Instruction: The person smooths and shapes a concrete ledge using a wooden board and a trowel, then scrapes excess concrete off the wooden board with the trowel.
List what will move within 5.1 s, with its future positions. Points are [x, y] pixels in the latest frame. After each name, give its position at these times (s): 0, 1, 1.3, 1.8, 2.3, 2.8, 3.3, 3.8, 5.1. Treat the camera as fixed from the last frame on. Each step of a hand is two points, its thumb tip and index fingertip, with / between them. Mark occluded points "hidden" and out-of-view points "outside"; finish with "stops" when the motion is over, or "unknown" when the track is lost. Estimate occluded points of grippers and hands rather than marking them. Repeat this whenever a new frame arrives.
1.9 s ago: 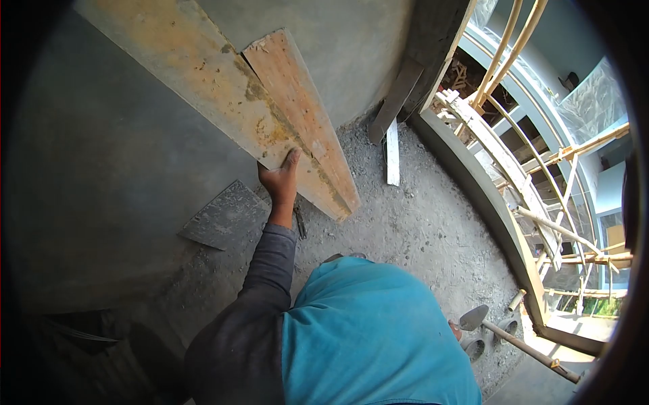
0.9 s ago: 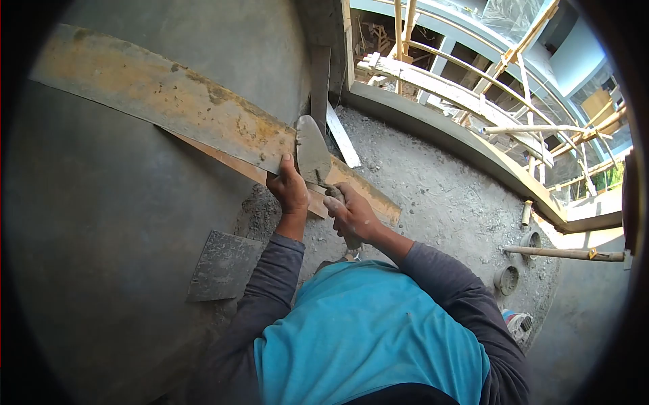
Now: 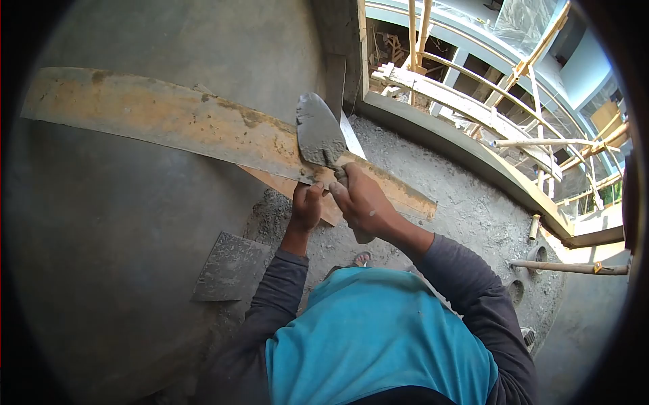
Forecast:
long cement-stained wooden board: [239, 136] [314, 159] [333, 186] [376, 210] [261, 272] [232, 230] [206, 192] [231, 196] [256, 202]
steel trowel with wooden handle: [326, 150] [391, 190] [446, 211] [446, 209] [457, 230] [410, 262] [401, 228] [411, 201] [471, 246]
left hand: [317, 179]/[325, 168] [319, 176]/[322, 159] [313, 208]/[316, 180] [360, 240]/[351, 196] [290, 278]/[274, 236] [309, 224]/[321, 222] [301, 217]/[289, 217] [289, 215]/[291, 220] [272, 209]/[268, 218]
right hand: [336, 183]/[345, 176] [399, 224]/[403, 215] [442, 222]/[442, 222] [442, 222]/[444, 220] [457, 252]/[456, 244] [439, 272]/[425, 266] [420, 253]/[412, 241] [414, 236]/[413, 223] [450, 269]/[455, 264]

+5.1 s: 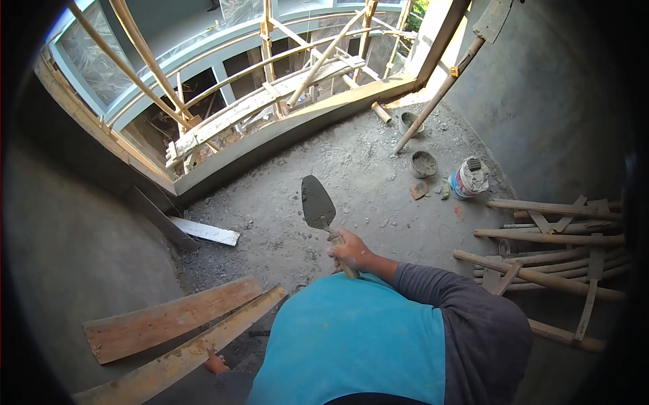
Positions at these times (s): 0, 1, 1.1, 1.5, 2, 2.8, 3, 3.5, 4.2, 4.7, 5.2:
long cement-stained wooden board: [195, 351] [213, 324] hidden hidden hidden hidden hidden hidden hidden hidden hidden
steel trowel with wooden handle: [322, 217] [346, 163] [350, 151] [377, 136] [404, 122] [403, 107] [396, 105] [386, 120] [399, 97] [407, 91] [409, 91]
left hand: [207, 344]/[214, 350] [251, 283]/[254, 287] [260, 263]/[262, 267] [310, 146]/[306, 153] [340, 102]/[330, 105] [366, 89]/[361, 94] [370, 98]/[368, 100] [375, 105]/[377, 101] [376, 102]/[375, 97] [358, 106]/[355, 103] [358, 103]/[355, 99]
right hand: [329, 249]/[330, 240] [351, 183]/[357, 176] [358, 169]/[363, 163] [383, 162]/[385, 161] [398, 121]/[399, 123] [409, 105]/[407, 111] [392, 104]/[392, 107] [373, 114]/[376, 119] [394, 102]/[399, 102] [404, 97]/[409, 96] [406, 96]/[410, 95]

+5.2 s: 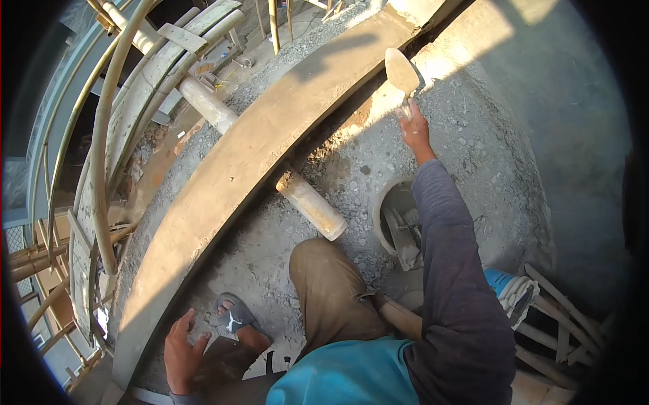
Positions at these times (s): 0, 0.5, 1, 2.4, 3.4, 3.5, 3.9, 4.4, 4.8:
steel trowel with wooden handle: [405, 83] [379, 94] [396, 87] [347, 127] [366, 120] [361, 123] [292, 183] [341, 144] [245, 223]
left hand: [204, 337]/[190, 311] [204, 329]/[191, 300] [203, 324]/[188, 298] [200, 324]/[187, 293] [199, 338]/[184, 308] [198, 340]/[182, 310] [200, 342]/[181, 314] [196, 357]/[178, 331] [211, 372]/[188, 349]
right hand: [397, 108]/[409, 96] [382, 122]/[392, 106] [395, 114]/[405, 101] [365, 154]/[371, 135] [373, 153]/[381, 136] [369, 158]/[376, 139] [318, 208]/[317, 186] [348, 179]/[355, 159] [279, 242]/[272, 219]

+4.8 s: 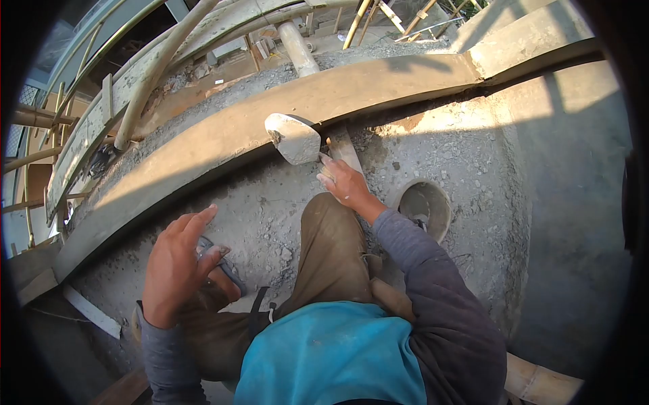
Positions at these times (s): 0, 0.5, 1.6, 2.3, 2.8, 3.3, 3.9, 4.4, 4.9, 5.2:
steel trowel with wooden handle: [302, 145] [342, 147] [319, 154] [263, 163] [242, 180] [219, 185] [195, 215] [349, 193] [335, 181] [405, 125]
left hand: [218, 250]/[211, 209] [195, 299]/[183, 266] [204, 306]/[191, 272] [214, 308]/[200, 277] [222, 308]/[210, 284] [217, 308]/[201, 287] [215, 309]/[208, 279] [222, 305]/[214, 272] [219, 295]/[211, 261] [223, 277]/[215, 245]
right hand: [323, 174]/[325, 153] [338, 179]/[350, 162] [317, 187]/[329, 168] [265, 196]/[274, 175] [253, 211]/[258, 190] [232, 216]/[234, 192] [218, 235]/[224, 212] [346, 192]/[364, 189] [315, 211]/[317, 203] [379, 150]/[383, 150]

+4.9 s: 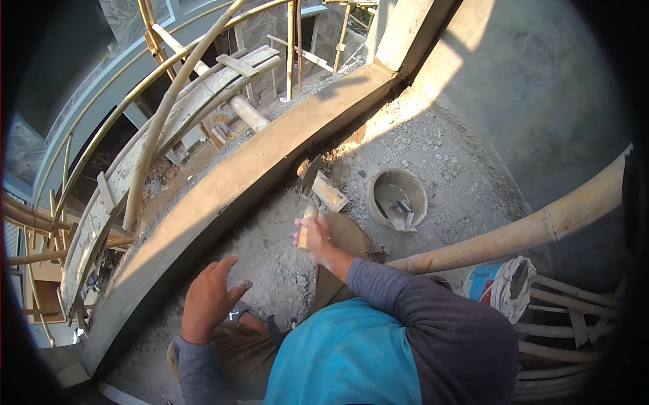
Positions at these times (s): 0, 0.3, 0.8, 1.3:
steel trowel with wooden handle: [309, 188] [347, 133] [384, 101] [384, 104]
left hand: [245, 285]/[232, 257] [245, 274]/[233, 250] [238, 266]/[229, 255] [239, 261]/[230, 252]
right hand: [303, 216]/[304, 213] [336, 159]/[340, 160] [382, 119]/[391, 118] [384, 121]/[390, 119]

